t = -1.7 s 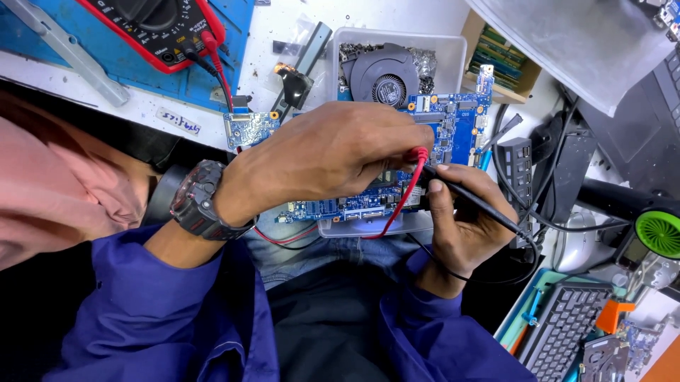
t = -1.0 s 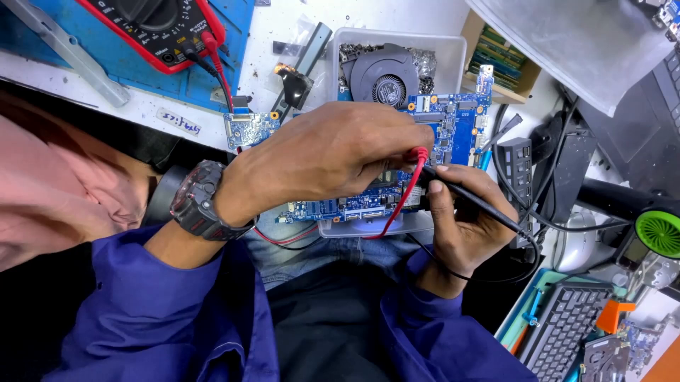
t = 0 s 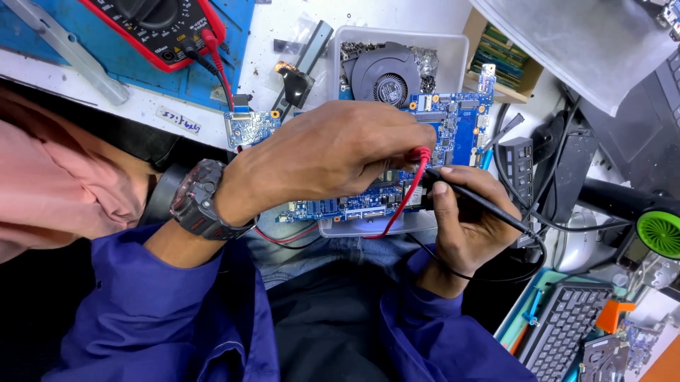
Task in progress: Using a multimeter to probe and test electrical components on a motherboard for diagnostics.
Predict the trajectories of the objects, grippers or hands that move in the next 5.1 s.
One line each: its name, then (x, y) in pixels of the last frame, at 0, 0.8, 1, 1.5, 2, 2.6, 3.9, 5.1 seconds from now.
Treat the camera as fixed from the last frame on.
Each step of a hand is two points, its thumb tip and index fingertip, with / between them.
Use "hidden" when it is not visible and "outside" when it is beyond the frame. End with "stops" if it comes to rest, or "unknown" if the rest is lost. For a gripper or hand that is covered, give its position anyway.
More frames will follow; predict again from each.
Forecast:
left hand: (407, 153)/(396, 160) (407, 155)/(395, 160) (407, 153)/(396, 160) (410, 154)/(395, 160) (403, 154)/(397, 162) (390, 162)/(394, 166) (401, 162)/(404, 173) (390, 163)/(388, 167)

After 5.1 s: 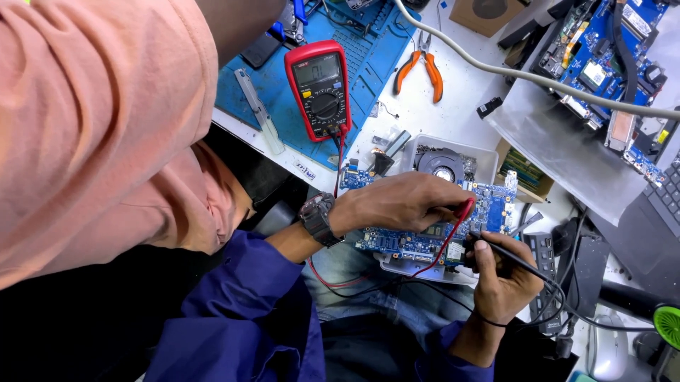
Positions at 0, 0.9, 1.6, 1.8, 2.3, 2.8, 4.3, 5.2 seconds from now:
black multimeter probe: (505, 253) (475, 272) (487, 271) (486, 270) (501, 288) (503, 281) stops
left hand: (446, 215)/(446, 215) (453, 210)/(449, 211) (451, 209)/(453, 209) (454, 209)/(452, 209) (458, 213)/(458, 210) stops
right hand: (480, 240)/(487, 234) (449, 256)/(449, 255) (469, 261)/(467, 258) (468, 261)/(467, 258) (487, 278)/(481, 274) (484, 269)/(477, 266) stops

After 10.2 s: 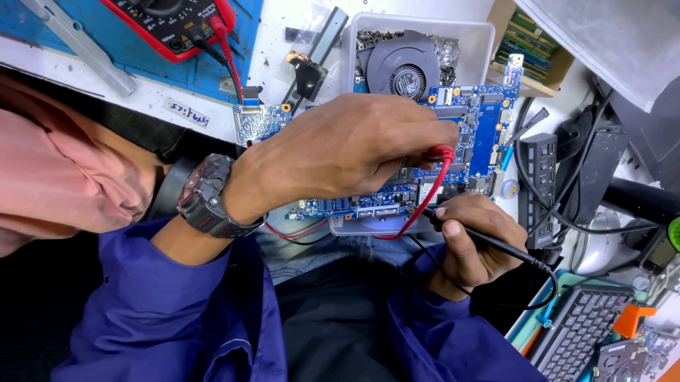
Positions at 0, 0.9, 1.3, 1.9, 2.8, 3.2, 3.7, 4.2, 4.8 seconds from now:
black multimeter probe: (479, 237) (497, 249) (518, 214) (513, 213) (513, 215) (513, 215) (513, 216) (513, 216) (525, 223)
left hand: (423, 155)/(427, 155) (417, 154)/(419, 159) (413, 147)/(406, 161) (409, 147)/(407, 159) (413, 150)/(408, 160) (408, 149)/(406, 159) (412, 149)/(408, 158) stops
right hand: (450, 225)/(445, 214) (475, 236)/(467, 226) (503, 200)/(494, 194) (498, 198)/(489, 191) (498, 199)/(490, 192) (497, 199)/(489, 192) (497, 203)/(490, 196) (497, 202)/(490, 194) (508, 208)/(506, 202)

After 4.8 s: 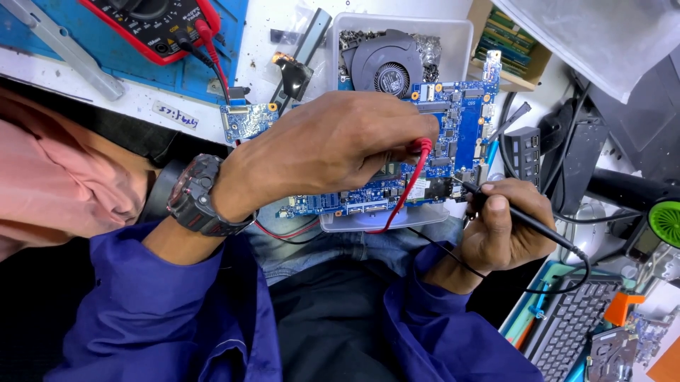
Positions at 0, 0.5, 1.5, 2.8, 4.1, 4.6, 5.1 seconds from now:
black multimeter probe: (515, 213) (508, 206) (509, 205) (483, 191) stops
right hand: (498, 199)/(497, 194) (493, 190)/(484, 185) (493, 188)/(486, 186) (471, 172)/(466, 167) stops

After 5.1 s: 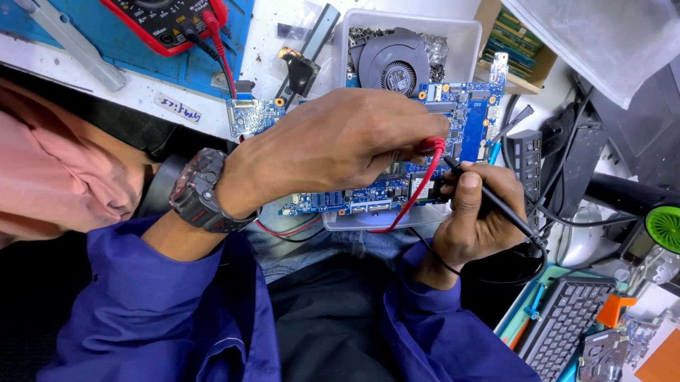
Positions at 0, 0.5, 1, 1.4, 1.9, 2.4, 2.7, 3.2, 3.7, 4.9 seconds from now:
black multimeter probe: (488, 192) (487, 192) (486, 192) (485, 193) (485, 193) (494, 208) (491, 202) (487, 197) (489, 198) (480, 202)
right hand: (475, 175)/(468, 170) (475, 175)/(470, 173) (473, 175)/(468, 171) (472, 175)/(467, 170) (471, 175)/(465, 170) (482, 188)/(478, 180) (478, 184)/(474, 179) (475, 178)/(473, 175) (476, 178)/(471, 176) (460, 181)/(457, 176)

